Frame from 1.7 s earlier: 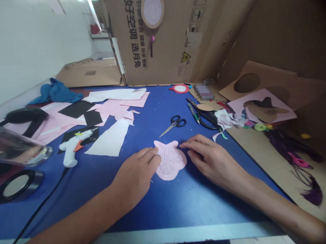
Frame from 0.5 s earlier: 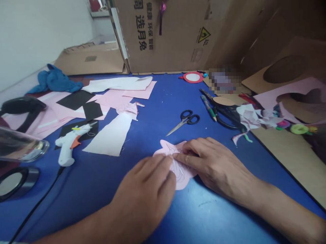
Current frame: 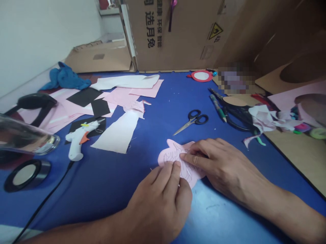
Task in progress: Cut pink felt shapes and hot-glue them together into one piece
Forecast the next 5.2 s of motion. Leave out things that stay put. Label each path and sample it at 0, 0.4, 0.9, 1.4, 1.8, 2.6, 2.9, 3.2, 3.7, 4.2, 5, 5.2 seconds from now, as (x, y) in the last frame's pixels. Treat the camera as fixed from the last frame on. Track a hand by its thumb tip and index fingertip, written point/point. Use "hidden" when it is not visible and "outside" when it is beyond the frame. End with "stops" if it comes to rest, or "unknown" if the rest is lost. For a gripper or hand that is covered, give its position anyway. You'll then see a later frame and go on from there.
left hand: (182, 189)/(183, 181) (177, 185)/(181, 178) (162, 172)/(177, 178) (179, 196)/(179, 194) (187, 201)/(187, 196) (178, 182)/(179, 179) (177, 179)/(180, 178) (177, 179)/(182, 175) (177, 179)/(181, 176) (180, 181)/(181, 177) (164, 169)/(178, 168) (147, 146)/(159, 144)
right hand: (195, 159)/(182, 160) (197, 158)/(182, 159) (199, 158)/(184, 160) (200, 158)/(184, 160) (197, 159)/(184, 161) (198, 159)/(182, 160) (208, 154)/(186, 154) (219, 146)/(193, 145) (213, 150)/(191, 150) (206, 150)/(182, 148) (213, 135)/(208, 139) (220, 128)/(215, 136)

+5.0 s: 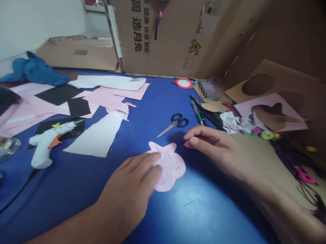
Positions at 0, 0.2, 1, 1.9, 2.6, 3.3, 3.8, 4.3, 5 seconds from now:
left hand: (146, 172)/(159, 170) (130, 150)/(141, 147) (136, 149)/(144, 146) (130, 155)/(148, 151) (130, 156)/(149, 152) (131, 157)/(149, 153) (130, 156)/(147, 151) (133, 152)/(146, 149) (145, 144)/(159, 143)
right hand: (190, 137)/(187, 141) (196, 131)/(192, 138) unknown

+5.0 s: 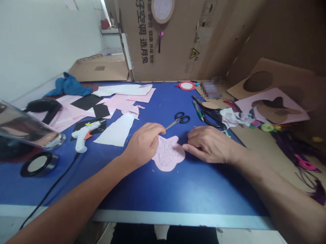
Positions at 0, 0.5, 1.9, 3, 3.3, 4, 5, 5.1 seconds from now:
left hand: (153, 135)/(163, 134) (159, 137)/(170, 136) (158, 138)/(170, 134) (151, 139)/(166, 132) (151, 139)/(167, 132) (152, 139)/(167, 133) (146, 134)/(159, 127) (146, 135)/(160, 128)
right hand: (182, 148)/(197, 154) (175, 164)/(186, 163) (173, 159)/(182, 161) (160, 233)/(181, 217) (161, 223)/(180, 214) (160, 218)/(179, 213) (158, 223)/(179, 215) (158, 225)/(178, 216)

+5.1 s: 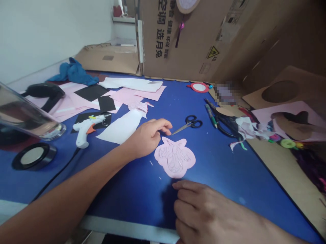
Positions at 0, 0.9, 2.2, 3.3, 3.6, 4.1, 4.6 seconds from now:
left hand: (155, 135)/(171, 129) (160, 131)/(175, 135) (162, 136)/(166, 137) (163, 135)/(166, 135) (158, 134)/(167, 138) (159, 146)/(169, 154) (163, 146)/(169, 154)
right hand: outside/(187, 234) (168, 235)/(187, 225) (196, 130)/(192, 122) (193, 138)/(182, 140) (192, 139)/(182, 141) (193, 137)/(182, 141) (192, 140)/(179, 142)

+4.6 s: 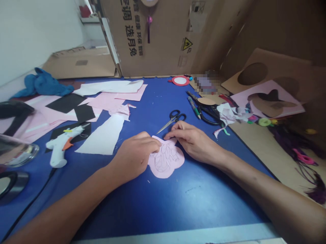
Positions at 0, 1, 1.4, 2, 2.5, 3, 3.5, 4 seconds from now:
black-handled scissors: (172, 121) (171, 122) (177, 126) (181, 117) (189, 104) (182, 111) (175, 119) (175, 120)
left hand: (148, 149)/(155, 156) (144, 145)/(156, 148) (142, 139)/(154, 143) (137, 141)/(152, 142) (136, 143)/(153, 142) (137, 144)/(153, 143) stops
right hand: (177, 137)/(165, 141) (176, 122)/(167, 121) (178, 126)/(181, 128) (180, 121)/(176, 119) (182, 109)/(184, 109) (177, 110)/(183, 122) (169, 123)/(174, 127) (168, 124)/(173, 128)

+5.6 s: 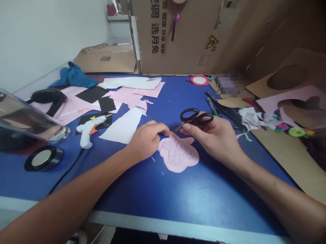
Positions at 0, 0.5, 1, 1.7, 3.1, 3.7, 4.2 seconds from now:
black-handled scissors: (188, 122) (189, 122) (189, 121) (188, 122) (189, 122) (202, 110) (207, 108)
right hand: (182, 125)/(184, 128) (183, 125)/(185, 128) (182, 125)/(185, 129) (182, 125)/(185, 129) (182, 126)/(185, 129) (193, 112)/(199, 115) (203, 105)/(212, 109)

